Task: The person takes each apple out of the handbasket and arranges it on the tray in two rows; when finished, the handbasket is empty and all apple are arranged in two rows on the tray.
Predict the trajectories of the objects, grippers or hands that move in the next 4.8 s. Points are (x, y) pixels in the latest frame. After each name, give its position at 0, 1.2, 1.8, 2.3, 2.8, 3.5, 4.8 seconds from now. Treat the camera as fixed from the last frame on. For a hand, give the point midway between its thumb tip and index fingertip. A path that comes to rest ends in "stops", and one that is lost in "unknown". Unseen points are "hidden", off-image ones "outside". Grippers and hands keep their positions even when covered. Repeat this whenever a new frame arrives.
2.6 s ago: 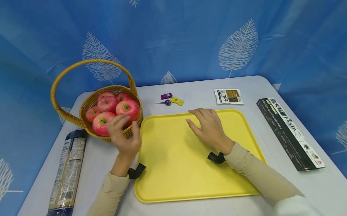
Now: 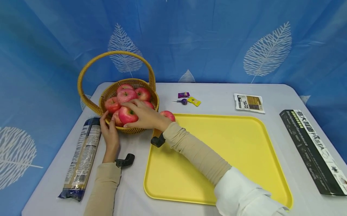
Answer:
red apple: (128, 115) (198, 123) (195, 119) stops
red apple: (127, 97) (127, 97) (127, 97) (125, 98) (167, 95) (230, 125) (229, 123)
red apple: (149, 106) (149, 106) (149, 106) (149, 106) (149, 106) (149, 106) (140, 111)
right hand: (123, 114) (191, 121) (137, 100) (122, 100) (165, 99) (229, 127) (138, 110)

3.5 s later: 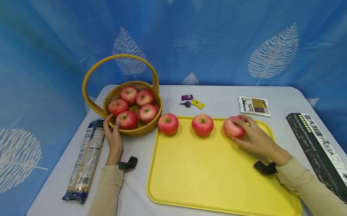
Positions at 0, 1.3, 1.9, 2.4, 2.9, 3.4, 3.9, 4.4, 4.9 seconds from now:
red apple: (148, 113) (144, 114) (144, 112) (143, 112) (145, 113) (166, 99) (256, 112) (264, 129) (264, 129)
right hand: (234, 131) (141, 112) (150, 99) (135, 112) (139, 113) (161, 101) (250, 110) (263, 125) (187, 107)

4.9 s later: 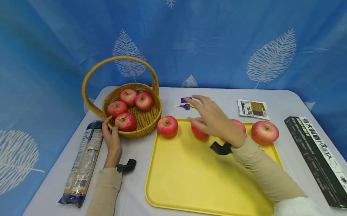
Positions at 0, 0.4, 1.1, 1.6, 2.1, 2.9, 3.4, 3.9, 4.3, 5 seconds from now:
red apple: (126, 122) (126, 122) (127, 118) (150, 146) (158, 171) stops
red apple: (144, 101) (144, 101) (144, 101) (144, 101) (144, 101) (143, 101) (135, 110) (128, 118) (163, 132) (197, 169)
right hand: (188, 110) (130, 114) (124, 117) (147, 149) (154, 171) (139, 91) (134, 107) (128, 116) (166, 135) (199, 172)

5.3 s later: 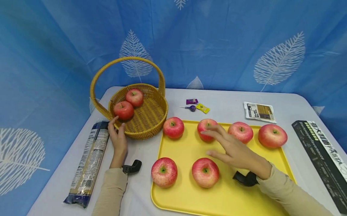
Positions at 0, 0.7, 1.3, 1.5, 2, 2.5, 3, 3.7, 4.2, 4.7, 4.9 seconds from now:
red apple: (124, 110) (124, 110) (122, 111) (123, 113) (129, 115) (192, 119) (245, 172) (243, 170) stops
right hand: (203, 144) (128, 99) (123, 109) (124, 110) (127, 113) (189, 124) (241, 174) (208, 174) (201, 173) (201, 176) (202, 172)

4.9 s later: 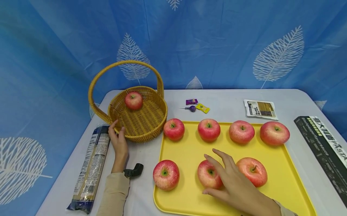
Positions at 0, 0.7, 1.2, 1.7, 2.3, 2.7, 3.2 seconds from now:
red apple: (134, 101) (134, 101) (134, 101) (134, 101) (130, 100) (123, 119) hidden
right hand: (205, 174) (160, 89) (152, 88) (144, 92) (128, 98) (120, 117) unknown

